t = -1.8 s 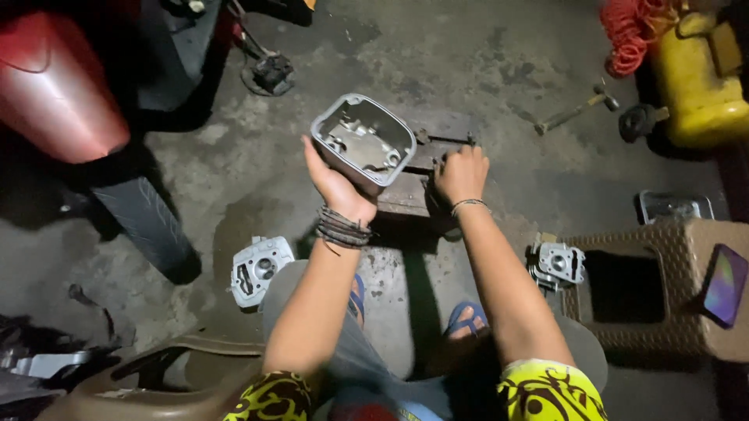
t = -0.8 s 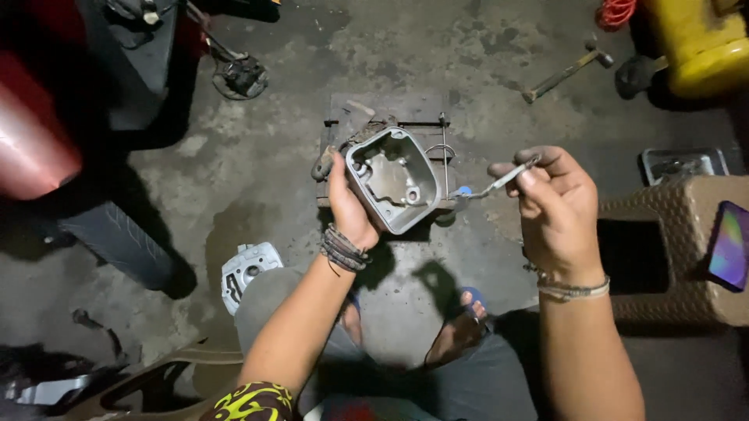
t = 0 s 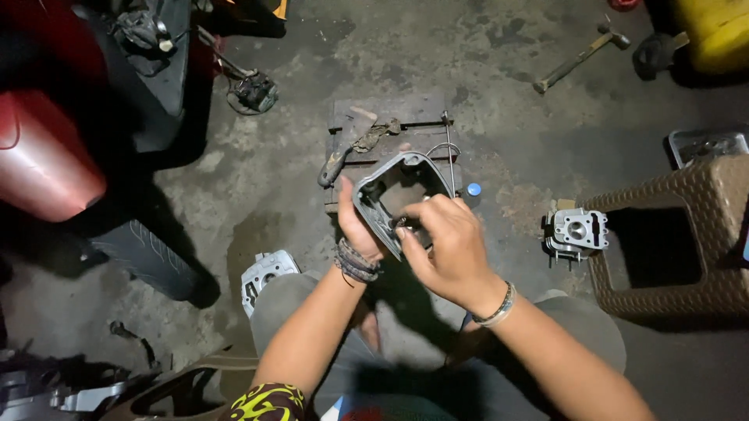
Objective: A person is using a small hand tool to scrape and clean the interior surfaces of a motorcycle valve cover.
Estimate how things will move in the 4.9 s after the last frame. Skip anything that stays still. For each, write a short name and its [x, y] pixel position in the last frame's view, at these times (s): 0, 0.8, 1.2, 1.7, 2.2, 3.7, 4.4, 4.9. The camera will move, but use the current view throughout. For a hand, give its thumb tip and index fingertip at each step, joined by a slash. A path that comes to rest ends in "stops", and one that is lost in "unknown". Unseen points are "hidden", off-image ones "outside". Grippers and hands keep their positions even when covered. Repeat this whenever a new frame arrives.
silver metal valve cover: [401, 199] [394, 194] [395, 198] [389, 196] [403, 197] [389, 173] [385, 170] [335, 160]
small thin scraping tool: [404, 222] [410, 215] [401, 218] [410, 218] [418, 226] [446, 181] [432, 175] [420, 170]
left hand: [335, 157]/[402, 154] [346, 165]/[393, 154] [337, 156]/[397, 153] [338, 168]/[383, 151] [350, 173]/[397, 162] [337, 156]/[372, 146] [338, 160]/[367, 146] [276, 161]/[312, 138]
right hand: [402, 231]/[402, 217] [419, 222]/[418, 214] [405, 225]/[412, 223] [419, 227]/[423, 224] [420, 236]/[426, 234] [448, 184]/[452, 176] [423, 200]/[429, 201] [425, 181]/[438, 176]

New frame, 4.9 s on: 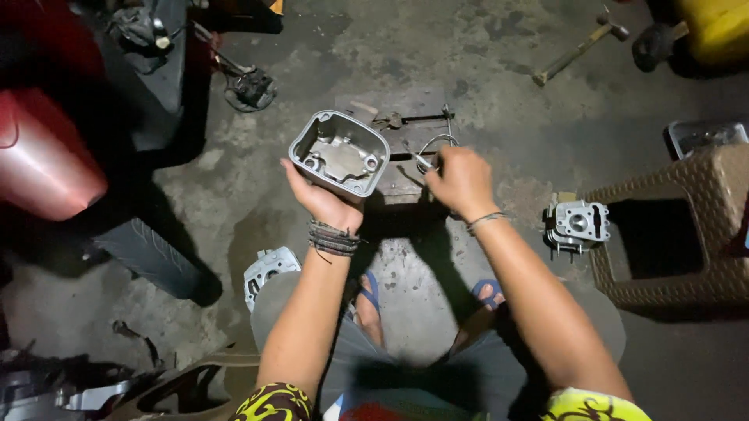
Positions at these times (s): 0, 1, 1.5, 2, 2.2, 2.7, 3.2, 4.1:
silver metal valve cover: [339, 154] [401, 182] [406, 187] [398, 181] [396, 184] [400, 191] stops
small thin scraping tool: [424, 164] [436, 181] [434, 187] [430, 190] [432, 178] [444, 182] [437, 187] [428, 192]
left hand: [281, 156]/[316, 133] [348, 158]/[388, 154] [354, 160]/[397, 155] [342, 162]/[383, 150] [339, 165]/[377, 149] [337, 170]/[386, 152] [340, 171]/[381, 157] [330, 165]/[383, 147]
right hand: [428, 175]/[442, 170] [441, 186]/[443, 173] [433, 194]/[440, 186] [427, 196]/[434, 193] [436, 178]/[440, 171] [447, 169]/[453, 173] [435, 179]/[445, 182] [425, 189]/[438, 190]

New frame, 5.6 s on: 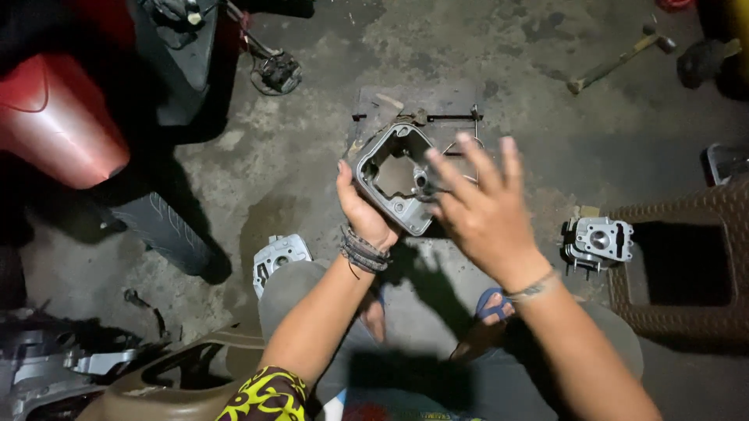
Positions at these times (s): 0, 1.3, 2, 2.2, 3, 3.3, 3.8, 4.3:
silver metal valve cover: [396, 179] [410, 189] [399, 185] [398, 194] [417, 189] [426, 185] [444, 201] [443, 202]
small thin scraping tool: [431, 191] [443, 193] [431, 202] [437, 195] [446, 196] [456, 186] [462, 183] [472, 168]
left hand: [338, 160]/[384, 139] [346, 173]/[384, 150] [326, 166]/[372, 137] [342, 181]/[378, 144] [360, 158]/[411, 155] [374, 159]/[422, 157] [406, 160]/[445, 167] [401, 161]/[440, 168]
right hand: [429, 203]/[443, 197] [452, 194]/[458, 193] [440, 208]/[447, 205] [453, 202]/[457, 199] [446, 201]/[462, 201] [461, 196]/[463, 191] [459, 193]/[469, 189] [472, 173]/[475, 177]

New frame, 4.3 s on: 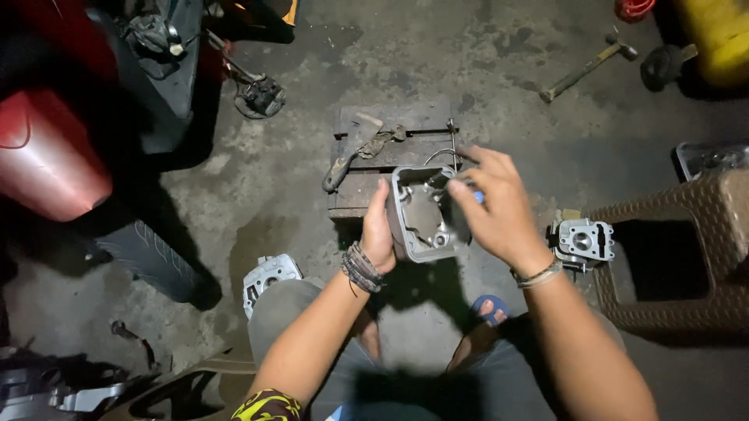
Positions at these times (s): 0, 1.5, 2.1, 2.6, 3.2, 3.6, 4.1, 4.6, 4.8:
silver metal valve cover: [427, 213] [438, 218] [437, 231] [423, 221] [414, 212] [426, 217] [425, 227] [427, 230] [430, 224]
small thin scraping tool: [451, 179] [443, 211] [443, 203] [437, 220] [434, 221] [432, 198] [425, 218] [423, 204] [442, 195]
left hand: [384, 176]/[423, 180] [411, 175]/[452, 181] [395, 186]/[442, 188] [385, 182]/[435, 185] [371, 177]/[424, 179] [381, 182]/[426, 180] [393, 183]/[422, 178] [390, 186]/[436, 211] [390, 182]/[431, 183]
right hand: [451, 184]/[455, 187] [436, 228]/[438, 212] [444, 207]/[453, 204] [431, 224]/[443, 216] [434, 222]/[445, 222] [439, 214]/[435, 199] [437, 233]/[429, 227] [426, 203]/[435, 201] [441, 198]/[438, 191]

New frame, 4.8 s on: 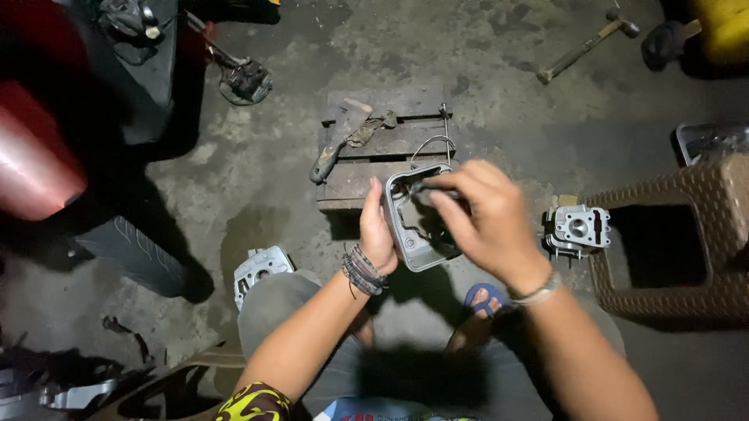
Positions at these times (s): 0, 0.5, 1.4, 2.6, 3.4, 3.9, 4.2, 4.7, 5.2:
silver metal valve cover: [420, 218] [421, 222] [416, 209] [414, 211] [421, 197] [425, 203] [423, 207] [423, 200] [421, 200]
small thin scraping tool: [431, 189] [416, 207] [453, 186] [446, 181] [445, 171] [448, 179] [433, 192] [467, 174] [461, 167]
left hand: [377, 174]/[421, 174] [372, 174]/[405, 173] [365, 168]/[417, 165] [367, 173]/[408, 175] [372, 167]/[417, 173] [376, 170]/[423, 177] [382, 172]/[427, 178] [367, 168]/[419, 171] [367, 169]/[417, 173]
right hand: [430, 193]/[426, 185] [419, 219]/[413, 217] [458, 180]/[443, 174] [441, 184]/[465, 189] [453, 175]/[456, 168] [456, 181]/[454, 174] [443, 194]/[441, 185] [471, 170]/[478, 172] [472, 163]/[477, 165]

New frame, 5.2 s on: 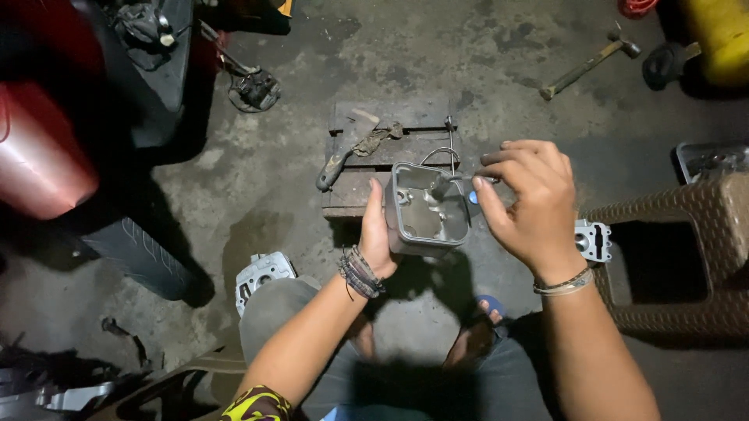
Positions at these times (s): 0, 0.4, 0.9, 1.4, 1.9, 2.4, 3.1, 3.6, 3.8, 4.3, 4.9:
silver metal valve cover: [427, 209] [431, 215] [423, 207] [427, 214] [420, 208] [407, 202] [403, 204] [401, 204] [404, 205] [406, 204] [390, 199]
small thin scraping tool: [468, 179] [458, 184] [467, 172] [457, 196] [468, 184] [456, 194] [449, 202] [442, 198] [451, 195] [439, 202] [416, 216]
left hand: [376, 178]/[424, 183] [388, 183]/[419, 181] [376, 176]/[402, 169] [377, 201]/[388, 190] [375, 189]/[387, 157] [347, 197]/[369, 185] [351, 186]/[386, 174] [348, 190]/[380, 171] [346, 190]/[378, 173] [348, 189]/[379, 172] [341, 185]/[369, 149]
right hand: [479, 175]/[483, 177] [467, 183]/[472, 179] [485, 174]/[487, 172] [461, 200]/[477, 201] [477, 184]/[492, 190] [461, 197]/[483, 207] [455, 205]/[469, 208] [444, 199]/[443, 202] [450, 192]/[457, 191] [438, 205]/[444, 197] [410, 226]/[422, 221]

